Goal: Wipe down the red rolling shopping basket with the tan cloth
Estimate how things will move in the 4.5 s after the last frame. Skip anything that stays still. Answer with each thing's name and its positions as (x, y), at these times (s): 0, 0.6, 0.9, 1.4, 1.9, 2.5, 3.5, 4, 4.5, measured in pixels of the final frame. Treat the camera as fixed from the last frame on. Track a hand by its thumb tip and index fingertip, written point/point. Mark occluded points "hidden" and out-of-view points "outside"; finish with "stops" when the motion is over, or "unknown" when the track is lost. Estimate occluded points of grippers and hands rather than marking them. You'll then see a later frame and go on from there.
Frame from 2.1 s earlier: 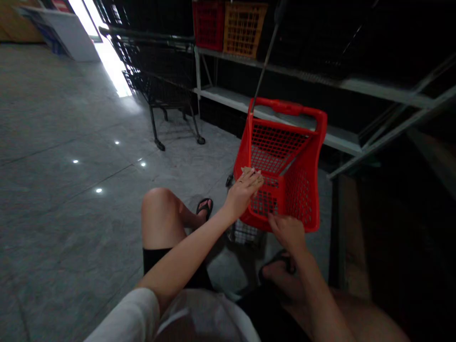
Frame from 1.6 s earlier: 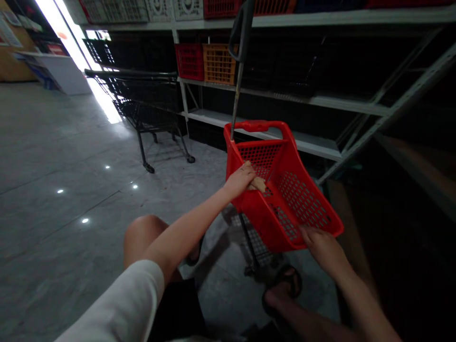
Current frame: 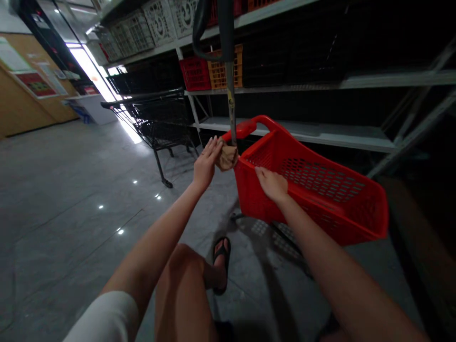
red rolling shopping basket: (299, 185) (289, 181) (289, 182) (294, 187) (293, 190) (285, 191) (284, 195) (251, 182) (246, 180)
tan cloth: (227, 157) (238, 173) (241, 173) (252, 195) (258, 218) (244, 228) (219, 178) (274, 207) (233, 156)
left hand: (215, 157)/(223, 144) (229, 175)/(235, 164) (245, 181)/(236, 162) (246, 201)/(259, 200) (254, 227)/(256, 229) (246, 234)/(248, 238) (213, 172)/(224, 170) (265, 196)/(273, 188) (231, 154)/(238, 153)
right hand: (256, 170)/(257, 173) (261, 172)/(264, 176) (264, 177)/(268, 181) (279, 188)/(281, 194) (279, 190)/(282, 194) (276, 190)/(281, 195) (293, 204)/(299, 214) (317, 220)/(316, 219) unknown

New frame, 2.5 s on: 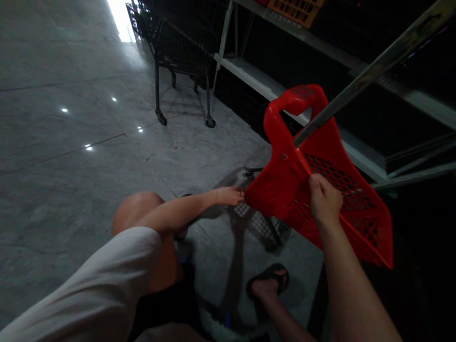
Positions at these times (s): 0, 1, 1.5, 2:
red rolling shopping basket: (313, 181) (309, 184) (297, 157) (289, 152)
tan cloth: (241, 196) (275, 135) (344, 200) (298, 115)
left hand: (242, 201)/(241, 206) (273, 123)/(288, 127) (343, 184)/(349, 177) (300, 109)/(305, 113)
right hand: (312, 176)/(304, 182) (320, 196)/(313, 206) (378, 230)/(369, 227) unknown

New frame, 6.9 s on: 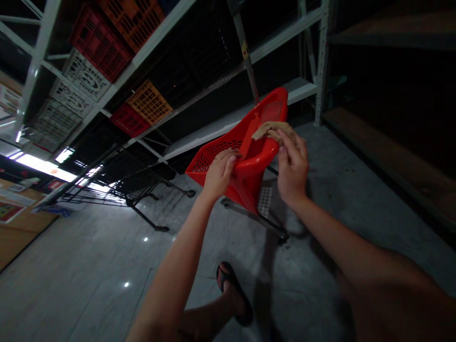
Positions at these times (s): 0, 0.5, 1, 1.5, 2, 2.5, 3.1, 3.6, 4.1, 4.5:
red rolling shopping basket: (239, 157) (244, 157) (242, 181) (239, 191) (227, 186) (222, 180) (229, 185) (242, 175) (248, 175) (238, 176)
tan cloth: (272, 130) (311, 149) (307, 158) (329, 128) (276, 199) (256, 191) (283, 175) (301, 197) (301, 208) (264, 182)
left hand: (235, 159)/(244, 159) (243, 158)/(246, 168) (275, 171)/(265, 174) (274, 177)/(264, 182) (258, 172)/(252, 179) (244, 176)/(240, 181) (257, 181)/(251, 184) (274, 167)/(265, 173) (242, 195)/(239, 205) (238, 190)/(239, 200)
right hand: (282, 152)/(274, 134) (272, 159)/(261, 146) (289, 180)/(301, 158) (293, 150)/(293, 121) (279, 211)/(264, 199) (266, 203)/(252, 195) (274, 187)/(273, 169) (293, 200)/(299, 187) (287, 210)/(293, 198) (254, 195)/(256, 178)

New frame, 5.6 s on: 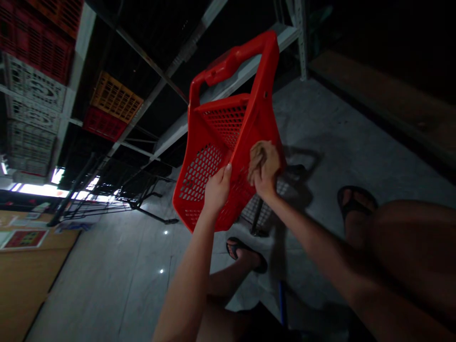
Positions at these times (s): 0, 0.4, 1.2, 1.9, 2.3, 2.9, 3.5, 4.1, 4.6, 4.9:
tan cloth: (262, 160) (262, 145) (270, 163) (269, 163) (269, 164) (277, 157) (279, 146) (260, 177) (271, 160) (248, 175)
left hand: (229, 166)/(232, 179) (232, 165)/(236, 177) (237, 163)/(240, 170) (240, 163)/(243, 173) (239, 162)/(241, 173) (235, 166)/(237, 177) (228, 164)/(232, 176) (236, 151)/(240, 161) (238, 153)/(241, 164) unknown
right hand: (252, 167)/(257, 149) (250, 158)/(255, 148) (274, 155)/(274, 154) unknown

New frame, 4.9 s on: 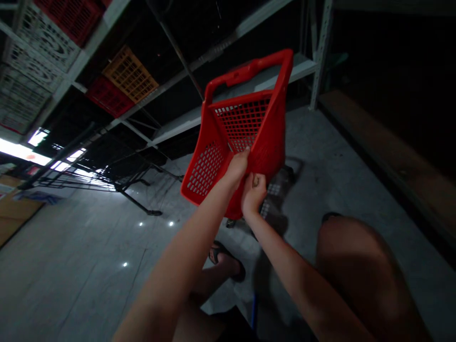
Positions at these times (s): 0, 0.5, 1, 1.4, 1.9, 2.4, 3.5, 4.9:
red rolling shopping basket: (237, 147) (228, 146) (217, 133) (215, 140) (206, 139) (212, 139) (205, 145) (207, 141)
tan cloth: (255, 181) (261, 143) (244, 162) (253, 140) (240, 172) (249, 149) (244, 166) (244, 172)
right hand: (251, 175)/(250, 180) (258, 137)/(257, 142) (247, 151)/(248, 155) (251, 137)/(251, 139) (235, 167)/(236, 172) (248, 146)/(248, 149) (243, 156)/(249, 157) (239, 178)/(246, 173)

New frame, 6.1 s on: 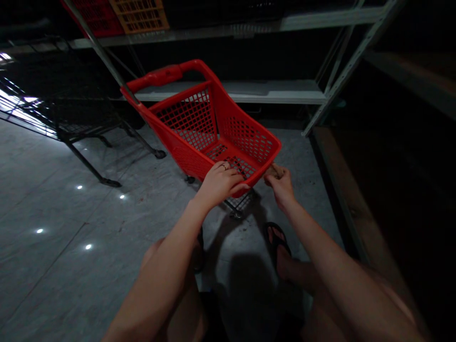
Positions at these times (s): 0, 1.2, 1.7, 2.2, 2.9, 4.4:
red rolling shopping basket: (210, 133) (189, 146) (195, 133) (193, 144) (182, 152) (184, 148)
tan cloth: (273, 172) (274, 149) (256, 172) (260, 155) (250, 165) (238, 193)
left hand: (248, 187)/(240, 184) (233, 181)/(226, 180) (222, 174)/(214, 174) (227, 188)/(216, 184) (228, 201)/(213, 204) (230, 193)/(213, 198)
right hand: (266, 175)/(277, 168) (270, 149)/(273, 145) (249, 176)/(252, 173) (254, 155)/(252, 150) (246, 165)/(248, 159) (229, 201)/(232, 197)

